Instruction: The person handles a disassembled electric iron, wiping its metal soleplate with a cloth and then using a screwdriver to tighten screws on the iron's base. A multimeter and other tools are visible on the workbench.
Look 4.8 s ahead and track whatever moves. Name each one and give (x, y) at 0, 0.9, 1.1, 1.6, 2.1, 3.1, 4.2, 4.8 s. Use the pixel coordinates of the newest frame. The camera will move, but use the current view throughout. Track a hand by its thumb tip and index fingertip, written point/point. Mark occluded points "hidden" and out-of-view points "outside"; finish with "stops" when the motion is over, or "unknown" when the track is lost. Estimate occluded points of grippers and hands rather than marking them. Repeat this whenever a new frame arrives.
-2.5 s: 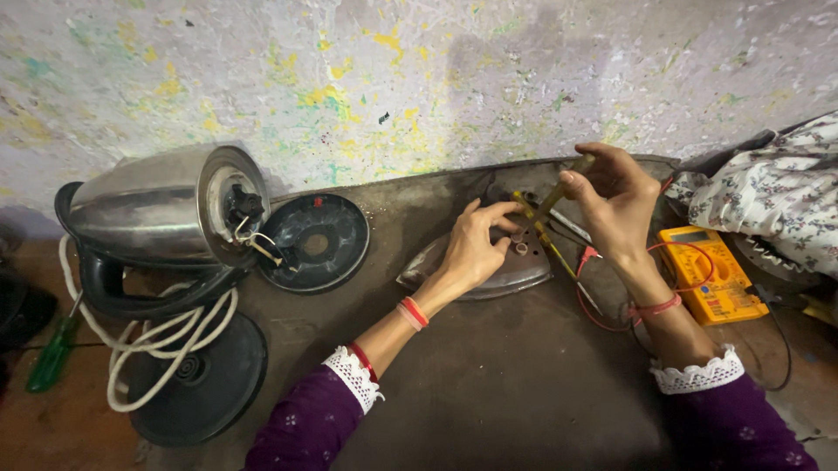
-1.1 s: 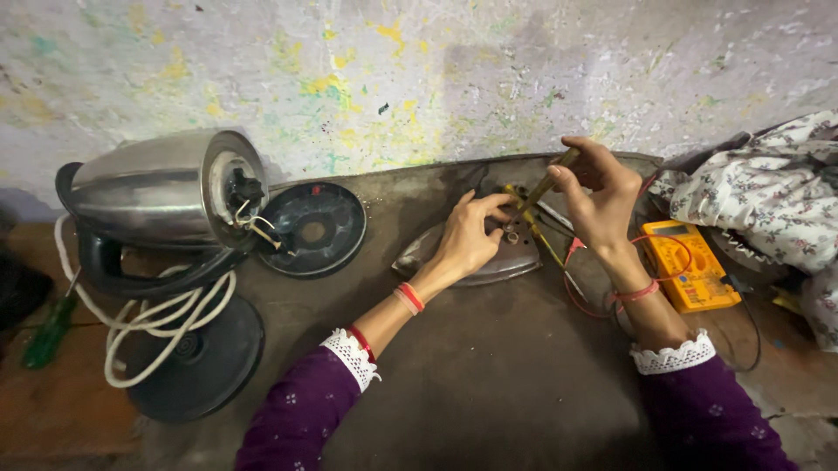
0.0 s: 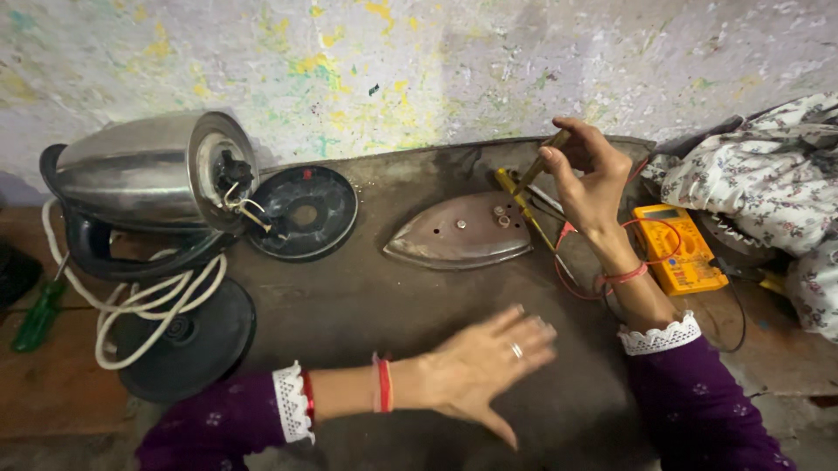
olive-yellow tester screwdriver: (538, 165) (539, 165) (538, 164) (549, 166) (528, 272) (556, 279) (587, 268) (579, 208)
left hand: (514, 449)/(550, 345) (519, 348)/(517, 242) (496, 281)/(481, 189) (478, 241)/(450, 178) (452, 224)/(446, 185) (454, 226)/(447, 191) stops
right hand: (547, 150)/(558, 123) (546, 149)/(556, 122) (546, 150)/(557, 124) (565, 142)/(577, 127) (543, 268)/(546, 258) (569, 295)/(567, 278) (595, 276)/(604, 260) (603, 213)/(610, 196)

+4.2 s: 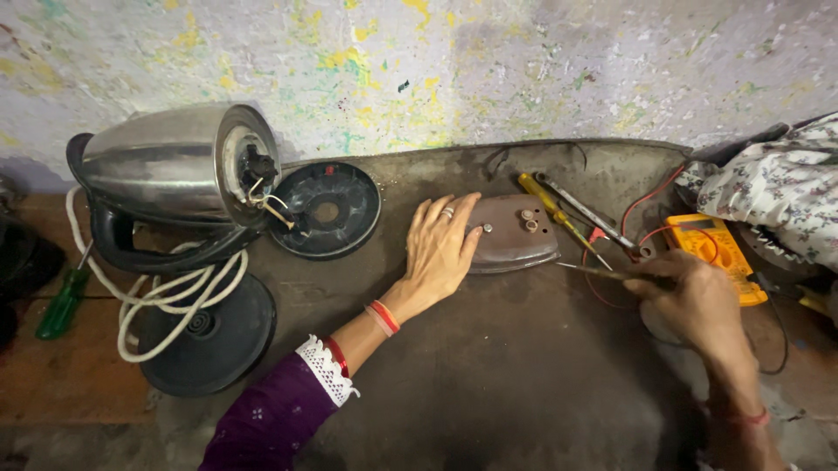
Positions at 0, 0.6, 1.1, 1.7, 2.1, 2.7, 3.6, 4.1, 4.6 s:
olive-yellow tester screwdriver: (615, 275) (611, 213) (558, 163) (564, 161) (557, 166) (557, 158) (551, 168) (550, 163) (547, 163)
left hand: (478, 229)/(474, 193) (477, 229)/(474, 193) (518, 200)/(520, 179) (532, 197)/(539, 178) stops
right hand: (625, 284)/(633, 267) (638, 219)/(646, 201) (576, 133)/(582, 115) (580, 141)/(586, 106) (569, 152)/(583, 104) (568, 151)/(575, 113) (565, 158)/(558, 122) stops

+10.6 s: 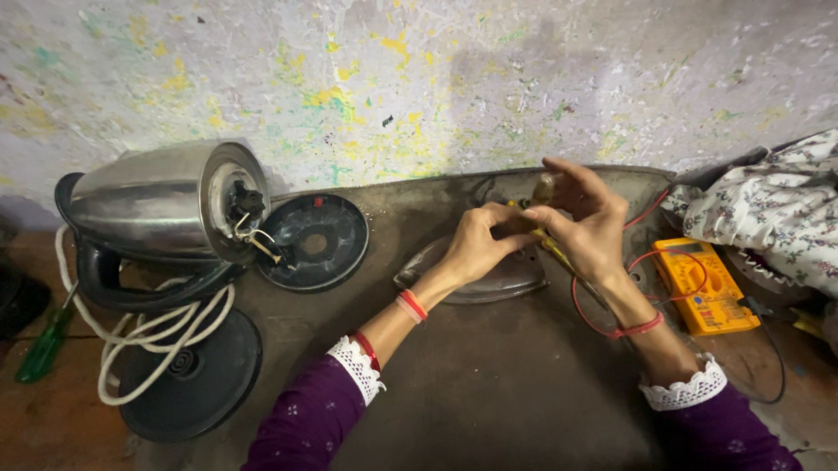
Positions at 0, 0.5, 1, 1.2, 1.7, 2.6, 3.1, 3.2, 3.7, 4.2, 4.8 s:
olive-yellow tester screwdriver: (540, 201) (541, 202) (562, 191) (539, 197) (536, 205) (515, 218) (520, 215) (511, 221) (520, 214) (522, 214) (550, 197)
left hand: (529, 241)/(530, 225) (531, 245)/(535, 227) (481, 167)/(499, 159) (462, 196)/(471, 178) (471, 281)/(459, 227) (461, 302)/(453, 211) (462, 302)/(454, 212) (463, 302)/(455, 213) (462, 303)/(453, 215) (462, 304)/(465, 235) (465, 303)/(465, 234)
right hand: (532, 208)/(547, 161) (535, 206)/(544, 174) (585, 169)/(603, 143) (555, 189)/(573, 169) (555, 188)/(570, 167) (528, 209)/(538, 189) (533, 204)/(540, 187) (529, 207)/(535, 190) (535, 202)/(545, 187) (532, 213)/(546, 180) (572, 184)/(576, 169)

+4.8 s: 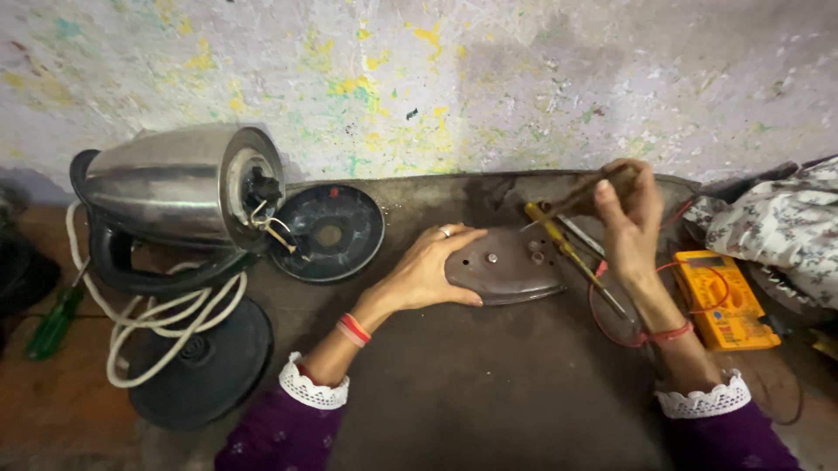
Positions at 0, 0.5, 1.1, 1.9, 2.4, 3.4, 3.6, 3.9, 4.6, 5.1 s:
olive-yellow tester screwdriver: (574, 199) (578, 200) (582, 196) (576, 197) (581, 198) (559, 210) (565, 210) (567, 212) (572, 211) (573, 210)
left hand: (480, 303)/(484, 232) (546, 225)/(557, 213) (550, 229)/(555, 216) (550, 231)/(554, 217) (551, 230)/(557, 216) (538, 232)/(557, 195) (550, 241)/(563, 209) (556, 241)/(560, 230) (555, 241)/(563, 223) (557, 243)/(558, 220)
right hand: (598, 186)/(603, 171) (596, 181)/(607, 141) (593, 185)/(608, 139) (582, 190)/(596, 143) (584, 188)/(597, 144) (566, 209)/(560, 175) (561, 214)/(577, 180) (573, 208)/(568, 174) (565, 212)/(574, 192) (565, 209)/(578, 185)

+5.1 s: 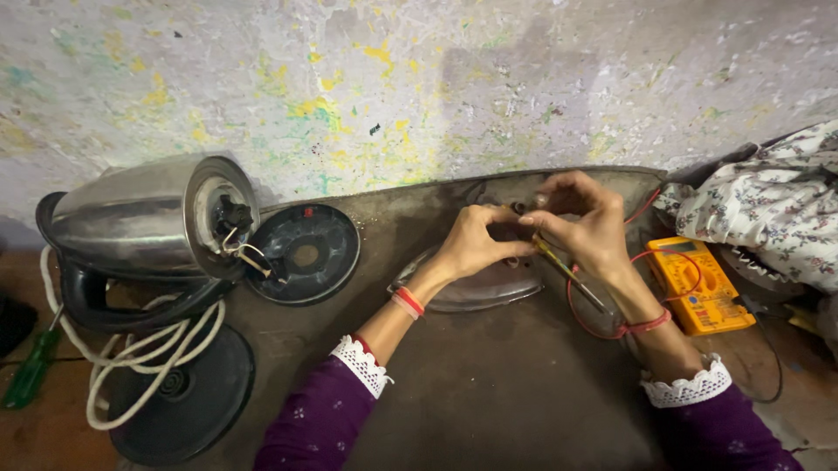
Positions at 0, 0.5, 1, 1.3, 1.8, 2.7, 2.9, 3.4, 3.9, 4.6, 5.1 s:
olive-yellow tester screwdriver: (537, 215) (531, 216) (532, 214) (537, 207) (548, 198) (525, 209) (524, 212) (521, 212) (523, 210) (518, 210) (514, 214)
left hand: (525, 248)/(525, 225) (523, 244)/(527, 230) (521, 246)/(522, 227) (523, 243)/(525, 221) (506, 237)/(518, 197) (516, 238)/(527, 223) stops
right hand: (529, 214)/(539, 190) (526, 216)/(530, 191) (524, 218)/(533, 190) (542, 201)/(543, 173) (557, 187)/(561, 159) (531, 210)/(529, 179) (528, 210)/(524, 181) (527, 213)/(521, 182) (529, 209)/(531, 179) (516, 218)/(523, 181) (521, 218)/(528, 169)

